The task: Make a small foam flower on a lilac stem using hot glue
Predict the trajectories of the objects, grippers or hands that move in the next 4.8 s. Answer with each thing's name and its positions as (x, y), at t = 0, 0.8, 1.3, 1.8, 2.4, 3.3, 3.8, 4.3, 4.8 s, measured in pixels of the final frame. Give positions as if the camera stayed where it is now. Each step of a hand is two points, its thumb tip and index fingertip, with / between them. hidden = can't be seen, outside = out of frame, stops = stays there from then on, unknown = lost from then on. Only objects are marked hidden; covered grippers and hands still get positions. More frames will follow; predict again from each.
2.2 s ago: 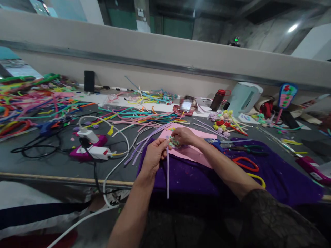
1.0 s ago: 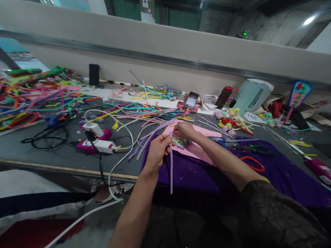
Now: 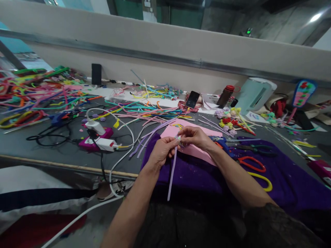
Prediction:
lilac pipe cleaner stem: (173, 169) (176, 169) (175, 170) (171, 169) (173, 169) (174, 167) (173, 167) (193, 162) (200, 164)
yellow-handled scissors: (259, 180) (259, 180) (259, 180) (259, 180) (259, 180) (259, 180) (259, 180) (246, 169) (244, 168)
left hand: (180, 140)/(178, 145) (181, 141)/(179, 147) (180, 141)/(179, 147) (178, 139)/(177, 144) (180, 140)/(178, 146) (180, 139)/(178, 145) (180, 139)/(178, 144) (204, 136)/(199, 139) (210, 140)/(205, 144)
right hand: (182, 141)/(178, 135) (183, 143)/(183, 144) (182, 142)/(182, 144) (184, 137)/(184, 140) (182, 140)/(182, 144) (181, 138)/(183, 142) (233, 143)/(230, 146) (245, 168)/(241, 161) (247, 169)/(241, 161)

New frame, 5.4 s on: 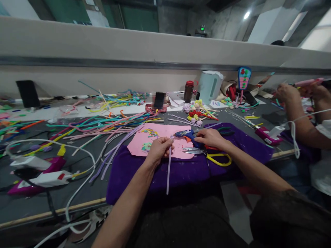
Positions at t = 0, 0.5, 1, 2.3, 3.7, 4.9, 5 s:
blue hot glue gun: (188, 135) (190, 136) (190, 135) (188, 136) (187, 135) (188, 123) (190, 124)
yellow-handled scissors: (211, 156) (211, 156) (211, 156) (211, 151) (233, 151) stops
red-handled scissors: (213, 148) (213, 148) (213, 148) (217, 141) (226, 141) stops
left hand: (174, 140)/(172, 144) (176, 141)/(173, 145) (175, 141)/(173, 145) (176, 143)/(173, 146) (175, 142)/(172, 145) (165, 135)/(165, 140) (165, 135)/(165, 140)
right hand: (196, 139)/(198, 138) (196, 139)/(198, 141) (197, 136)/(198, 140) (215, 153)/(208, 148) (189, 140)/(194, 138) (191, 134)/(188, 127) (191, 134)/(189, 130)

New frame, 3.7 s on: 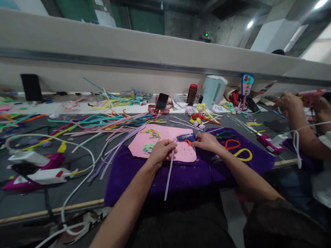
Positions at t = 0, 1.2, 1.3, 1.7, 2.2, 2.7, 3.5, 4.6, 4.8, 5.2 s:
lilac pipe cleaner stem: (170, 169) (169, 164) (169, 164) (168, 163) (168, 163) (168, 164) (168, 164) (173, 167) (171, 167) (180, 157)
blue hot glue gun: (190, 138) (194, 127) (196, 128) (190, 132) (188, 134) (188, 134) (188, 134) (186, 136) stops
left hand: (178, 144)/(174, 148) (168, 137)/(167, 142) (168, 137)/(167, 142) (167, 137)/(166, 142) (167, 137)/(166, 142) (167, 138)/(167, 142) (167, 138)/(167, 143) (171, 141)/(170, 145) (172, 141)/(171, 146) (166, 138)/(166, 138)
right hand: (191, 143)/(195, 142) (195, 138)/(191, 130) (195, 138)/(192, 133) (192, 141)/(188, 141) (189, 144)/(191, 153) (188, 145)/(190, 151) (190, 141)/(187, 143) (191, 135)/(184, 141) stops

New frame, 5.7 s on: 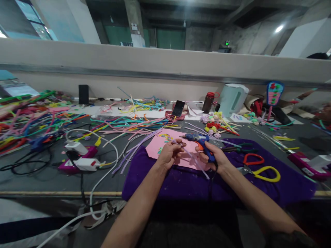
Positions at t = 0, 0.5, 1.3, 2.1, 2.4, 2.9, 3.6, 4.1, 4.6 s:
lilac pipe cleaner stem: (195, 161) (193, 158) (191, 156) (194, 156) (193, 161) (190, 154) (181, 166) stops
left hand: (182, 147)/(181, 141) (182, 142)/(181, 143) (178, 140)/(177, 142) (179, 145)/(176, 145) (184, 146)/(181, 146) (180, 144)/(179, 139) (178, 141)/(179, 141) (181, 143)/(181, 145) (181, 143)/(181, 145)
right hand: (204, 142)/(199, 148) (202, 143)/(196, 150) (208, 142)/(200, 147) (208, 140)/(201, 146) (207, 141)/(204, 143) (208, 141)/(205, 143) (206, 147)/(202, 145) (204, 147)/(202, 147) (203, 149)/(203, 156)

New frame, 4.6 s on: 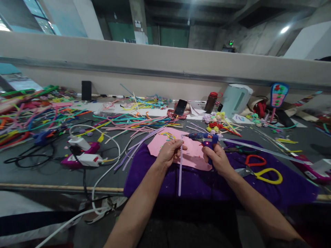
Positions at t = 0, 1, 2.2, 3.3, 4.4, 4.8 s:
right hand: (205, 148)/(205, 156) (205, 149)/(206, 159) (204, 149)/(203, 155) (211, 142)/(206, 141) (207, 147)/(205, 150) (206, 148)/(208, 155)

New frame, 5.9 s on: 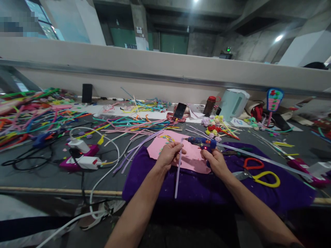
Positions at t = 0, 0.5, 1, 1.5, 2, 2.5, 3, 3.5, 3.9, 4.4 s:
blue hot glue gun: (205, 143) (206, 143) (204, 145) (205, 144) (205, 144) (206, 143) (206, 143) (205, 143) (205, 142) (199, 146)
right hand: (204, 151)/(205, 158) (205, 151)/(204, 157) (204, 152)/(203, 159) (204, 152)/(203, 158) (205, 151)/(203, 158) (205, 151)/(203, 157) (205, 150)/(203, 156) (204, 151)/(202, 157) (205, 148)/(204, 152) (200, 149)/(204, 148)

